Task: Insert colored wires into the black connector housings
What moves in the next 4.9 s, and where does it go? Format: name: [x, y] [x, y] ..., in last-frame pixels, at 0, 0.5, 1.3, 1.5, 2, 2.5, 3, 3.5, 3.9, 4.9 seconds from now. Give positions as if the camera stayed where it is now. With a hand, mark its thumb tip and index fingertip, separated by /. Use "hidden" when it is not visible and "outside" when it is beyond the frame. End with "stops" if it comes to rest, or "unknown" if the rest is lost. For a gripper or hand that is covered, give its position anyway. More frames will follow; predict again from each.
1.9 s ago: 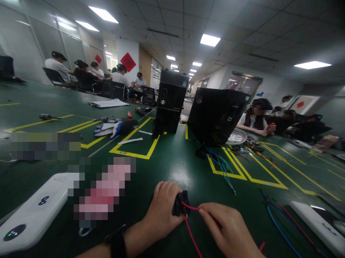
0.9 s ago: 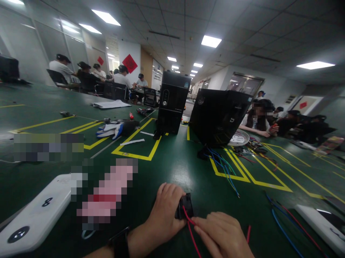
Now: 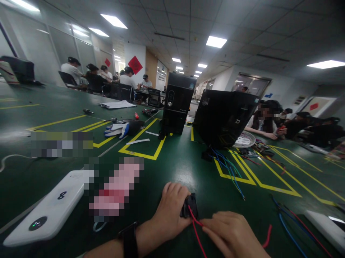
red wire: [199, 223] [198, 218] [197, 223] [200, 224] [292, 218] [256, 168] [230, 170] [232, 174] [234, 174] [241, 175]
right hand: [208, 225]/[201, 228] [208, 222]/[199, 217] [208, 227]/[199, 224] [208, 226]/[201, 228] [291, 199]/[294, 184] [231, 144]/[231, 146] [213, 154]/[214, 153] [214, 154]/[215, 153] [210, 153]/[211, 151] [212, 157]/[209, 155]

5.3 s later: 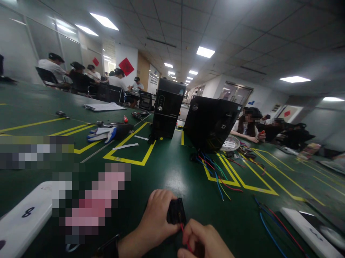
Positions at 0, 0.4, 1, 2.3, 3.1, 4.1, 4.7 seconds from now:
red wire: [183, 231] [188, 224] [186, 228] [186, 229] [186, 228] [189, 224] [189, 223]
left hand: [178, 220]/[177, 205] [178, 216]/[178, 200] [177, 215]/[180, 200] stops
right hand: [181, 255]/[186, 247] [184, 227]/[183, 222] [186, 235]/[179, 229] [185, 231]/[183, 239] [187, 232]/[187, 244] [192, 225]/[190, 235] [192, 222]/[190, 230]

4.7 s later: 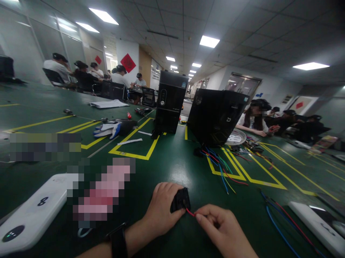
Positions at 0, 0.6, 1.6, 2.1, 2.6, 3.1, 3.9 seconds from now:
red wire: [193, 215] [194, 213] [191, 218] [188, 220] [189, 218] [189, 216] [189, 221]
right hand: [195, 214]/[194, 222] [197, 210]/[194, 210] [194, 222]/[194, 231] [193, 227]/[190, 235] [192, 225]/[188, 231] [194, 223]/[188, 227] [195, 227]/[188, 230]

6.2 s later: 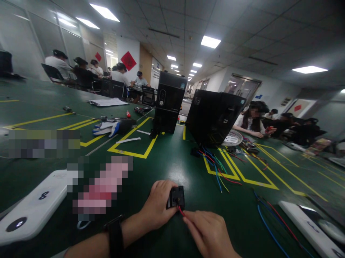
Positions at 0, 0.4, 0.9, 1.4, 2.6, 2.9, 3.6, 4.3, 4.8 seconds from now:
right hand: [189, 219]/[182, 217] [192, 220]/[188, 225] [189, 218]/[182, 221] [187, 220]/[188, 235] [184, 219]/[185, 238] [183, 213]/[181, 235] [182, 215]/[182, 237] [182, 216]/[180, 236] [179, 222]/[181, 245]

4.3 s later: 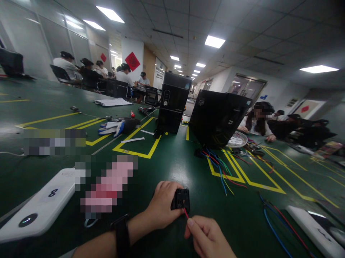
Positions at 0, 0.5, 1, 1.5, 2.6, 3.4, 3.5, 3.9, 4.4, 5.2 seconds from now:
right hand: [187, 218]/[185, 239] [184, 225]/[186, 248] [185, 224]/[189, 248] [192, 218]/[195, 239] [191, 220]/[190, 236] [190, 218]/[191, 240] [189, 223]/[191, 246] [188, 224]/[191, 247] [188, 227]/[189, 249] [187, 228]/[189, 250]

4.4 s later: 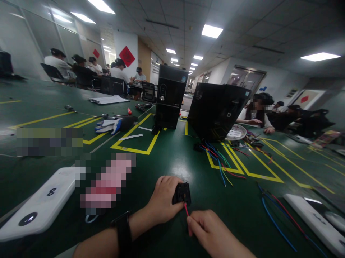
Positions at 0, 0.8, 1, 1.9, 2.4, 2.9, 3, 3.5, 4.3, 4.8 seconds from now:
red wire: [188, 214] [187, 215] [187, 215] [192, 211] [187, 214] [190, 207] [187, 209] [193, 208] [191, 212] [188, 214]
right hand: [188, 218]/[190, 238] [188, 219]/[190, 239] [188, 219]/[190, 237] [193, 213]/[198, 234] [187, 218]/[189, 237] [191, 209]/[194, 228] [188, 213]/[190, 233] [194, 209]/[199, 231] [192, 215]/[196, 234] [189, 219]/[191, 237]

